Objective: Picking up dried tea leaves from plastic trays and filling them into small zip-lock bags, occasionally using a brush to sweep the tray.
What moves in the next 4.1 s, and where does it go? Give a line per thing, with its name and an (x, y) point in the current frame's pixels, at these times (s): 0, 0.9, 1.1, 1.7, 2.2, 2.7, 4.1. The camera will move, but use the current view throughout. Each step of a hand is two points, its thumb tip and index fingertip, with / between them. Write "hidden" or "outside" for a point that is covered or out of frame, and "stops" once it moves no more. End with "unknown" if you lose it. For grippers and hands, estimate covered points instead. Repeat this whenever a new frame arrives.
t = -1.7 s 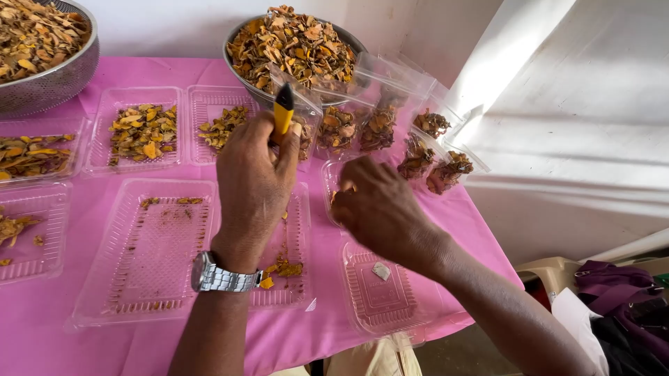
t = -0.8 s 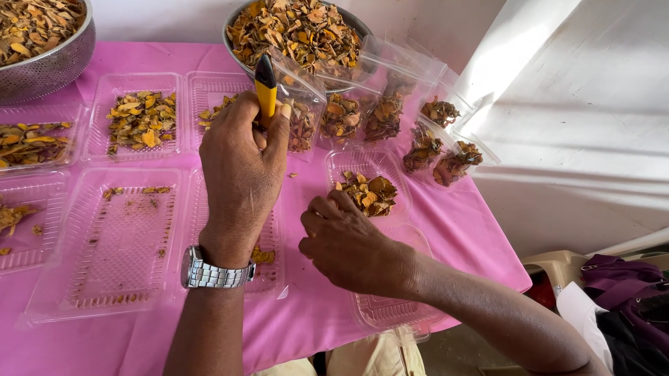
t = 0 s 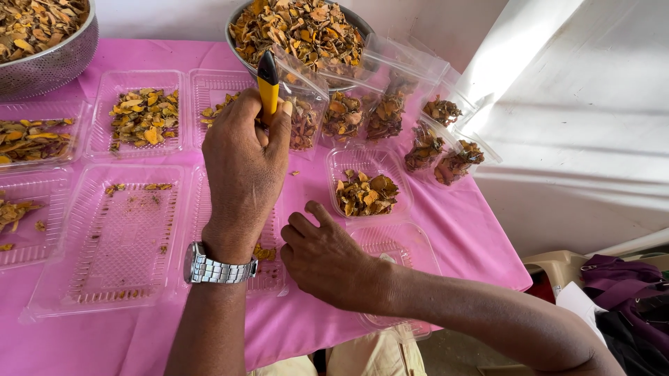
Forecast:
yellow-handled paintbrush: (269, 100) (281, 106) (279, 104) (263, 100) (247, 96) (267, 108) (288, 129)
large open clear clamshell tray: (186, 235) (186, 235) (186, 235) (186, 235) (230, 235) (236, 236) (236, 236)
dried yellow-brown slice: hidden hidden hidden hidden (300, 254) (300, 253) (316, 183)
left hand: (287, 103)/(270, 127) (299, 110)/(285, 130) (295, 109)/(280, 129) (287, 95)/(274, 122) (266, 91)/(264, 98) (286, 105)/(286, 111) (305, 123)/(307, 127)
right hand: (299, 253)/(304, 257) (536, 171)/(539, 176) (539, 177)/(529, 150) (311, 295)/(294, 264) (328, 302)/(317, 279) (309, 248)/(307, 243) (321, 179)/(320, 171)

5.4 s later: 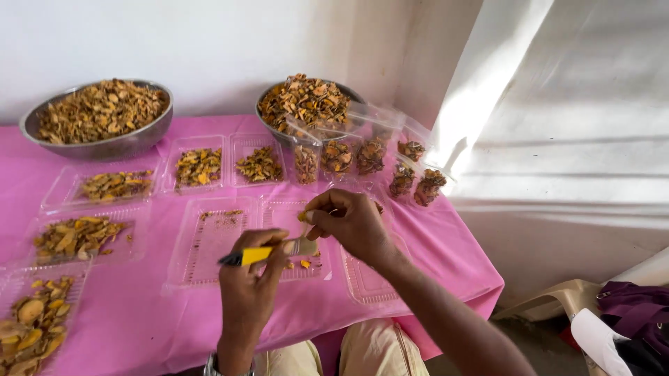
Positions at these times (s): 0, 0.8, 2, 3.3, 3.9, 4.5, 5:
yellow-handled paintbrush: (268, 253) (240, 291) (251, 310) stops
dried yellow-brown slice: (303, 216) (281, 285) (300, 267) (347, 206) hidden hidden hidden
left hand: (286, 250)/(287, 234) (246, 284)/(240, 281) (265, 304)/(258, 289) (257, 300)/(255, 293) stops
right hand: (308, 214)/(307, 214) (285, 287)/(282, 285) (308, 271)/(304, 265) (354, 201)/(350, 208) (312, 197)/(310, 202) (317, 194)/(311, 201) (318, 194)/(314, 202)

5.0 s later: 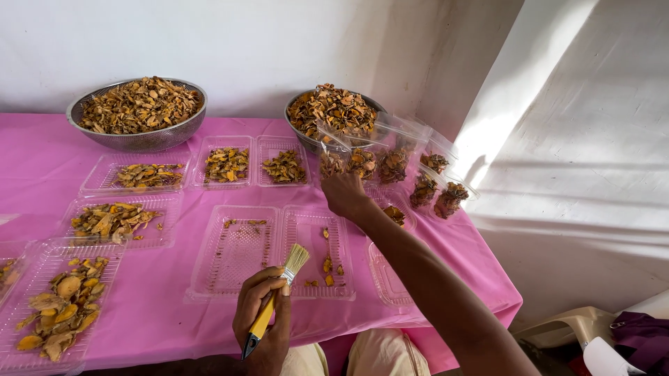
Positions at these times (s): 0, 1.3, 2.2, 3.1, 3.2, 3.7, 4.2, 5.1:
small oval dried slice: (325, 233) (325, 233) (323, 231) (317, 250) (320, 244) hidden hidden hidden
right hand: (339, 191)/(335, 199) (320, 252)/(318, 254) (331, 226)/(337, 231) (324, 247)/(320, 249) (329, 241)/(329, 245) (385, 193)/(388, 208) (324, 229)/(330, 226) (322, 241)/(321, 242)

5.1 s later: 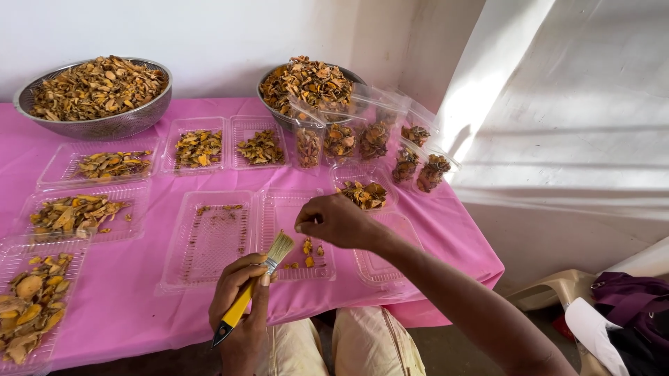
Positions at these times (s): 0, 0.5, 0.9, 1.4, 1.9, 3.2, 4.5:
right hand: (300, 227)/(299, 227) (304, 221)/(302, 221) (361, 186)/(357, 189) (307, 249)/(311, 242) (300, 242)/(299, 244) (341, 207)/(347, 222) (302, 232)/(301, 233)

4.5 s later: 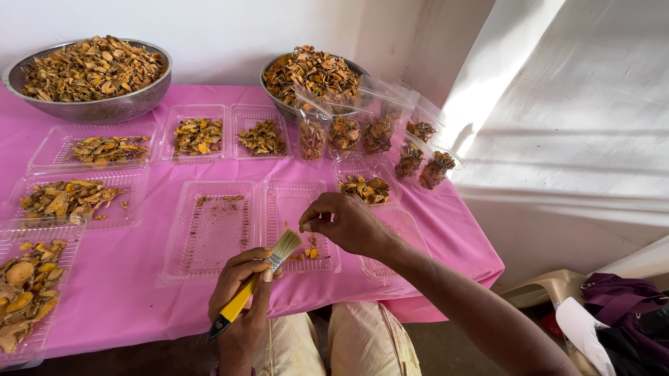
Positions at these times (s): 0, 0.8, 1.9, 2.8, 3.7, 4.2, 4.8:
dried orange chip: (313, 254) (313, 254) (312, 250) (301, 234) (299, 231) (351, 181) hidden
right hand: (304, 225)/(303, 225) (360, 168)/(355, 178) (316, 236)/(326, 239) (306, 230)/(303, 230) (312, 231)/(309, 233) (359, 179)/(353, 180) (312, 247)/(319, 244)

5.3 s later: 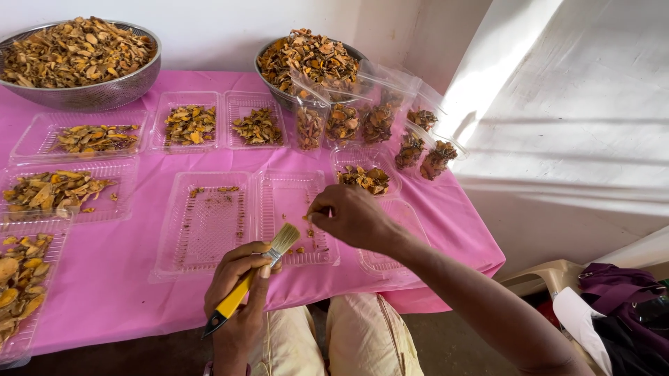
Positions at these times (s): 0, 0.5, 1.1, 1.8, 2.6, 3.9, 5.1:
right hand: (312, 213)/(311, 219) (302, 232)/(302, 235) (321, 187)/(319, 193) (329, 213)/(326, 223) (299, 230)/(301, 228) (303, 224)/(307, 234) (362, 171)/(367, 182)

